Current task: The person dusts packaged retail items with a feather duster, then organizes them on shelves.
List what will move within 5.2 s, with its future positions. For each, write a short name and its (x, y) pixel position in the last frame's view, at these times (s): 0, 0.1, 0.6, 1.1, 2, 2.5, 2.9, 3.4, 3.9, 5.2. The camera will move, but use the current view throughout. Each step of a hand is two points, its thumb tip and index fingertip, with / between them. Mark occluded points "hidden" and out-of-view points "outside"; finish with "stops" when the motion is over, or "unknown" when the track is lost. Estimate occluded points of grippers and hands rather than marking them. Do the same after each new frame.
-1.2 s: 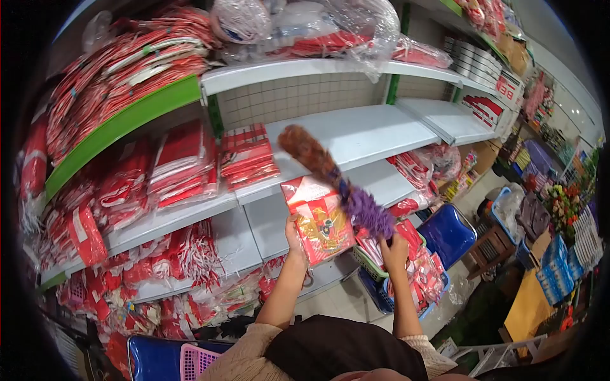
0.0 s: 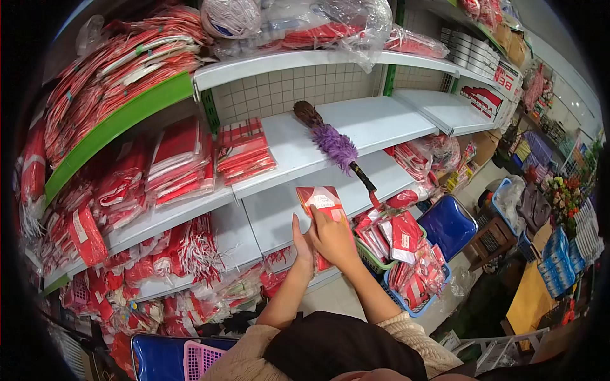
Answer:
purple and brown feather duster: (337, 150) (337, 150) (337, 150) (335, 146) (340, 232) (342, 241) (340, 247) (342, 237) (345, 149) (343, 150)
red plastic packet with yellow print: (321, 214) (320, 217) (309, 216) (305, 213) (304, 205) (302, 212) (305, 210) (301, 208) (293, 218) (244, 142)
left hand: (293, 216)/(317, 208) (295, 213)/(318, 206) (281, 211)/(298, 204) (276, 205)/(292, 195) (273, 202)/(294, 188) (270, 207)/(290, 196) (298, 212)/(291, 201) (268, 205)/(287, 193) (258, 213)/(274, 200) (244, 149)/(229, 142)
right hand: (310, 227)/(315, 209) (318, 223)/(319, 207) (335, 207)/(332, 201) (348, 163)/(353, 154) (374, 255)/(382, 249) (372, 265)/(376, 256) (373, 265)/(380, 254) (371, 259)/(377, 247) (367, 171)/(366, 159) (249, 133)/(253, 128)

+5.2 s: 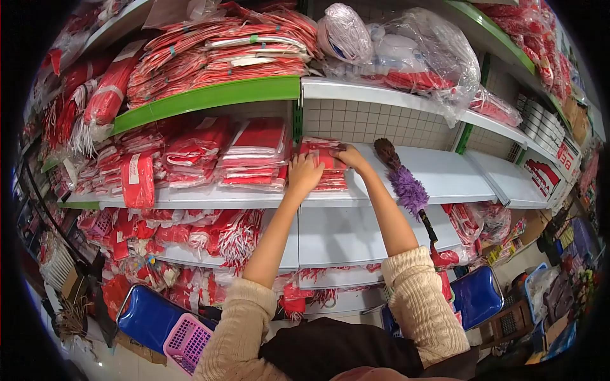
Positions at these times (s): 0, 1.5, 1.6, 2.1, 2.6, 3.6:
red plastic packet with yellow print: hidden hidden hidden (432, 329) (430, 332) (439, 356)
left hand: (323, 164)/(310, 153) (428, 288)/(434, 281) (434, 303)/(440, 296) (415, 345)/(423, 336) (422, 342)/(425, 335) (426, 344)/(428, 349)
right hand: (330, 152)/(334, 148) (425, 292)/(433, 287) (430, 308)/(436, 305) (409, 358)/(411, 356) (417, 343)/(421, 344) (430, 372)/(433, 367)

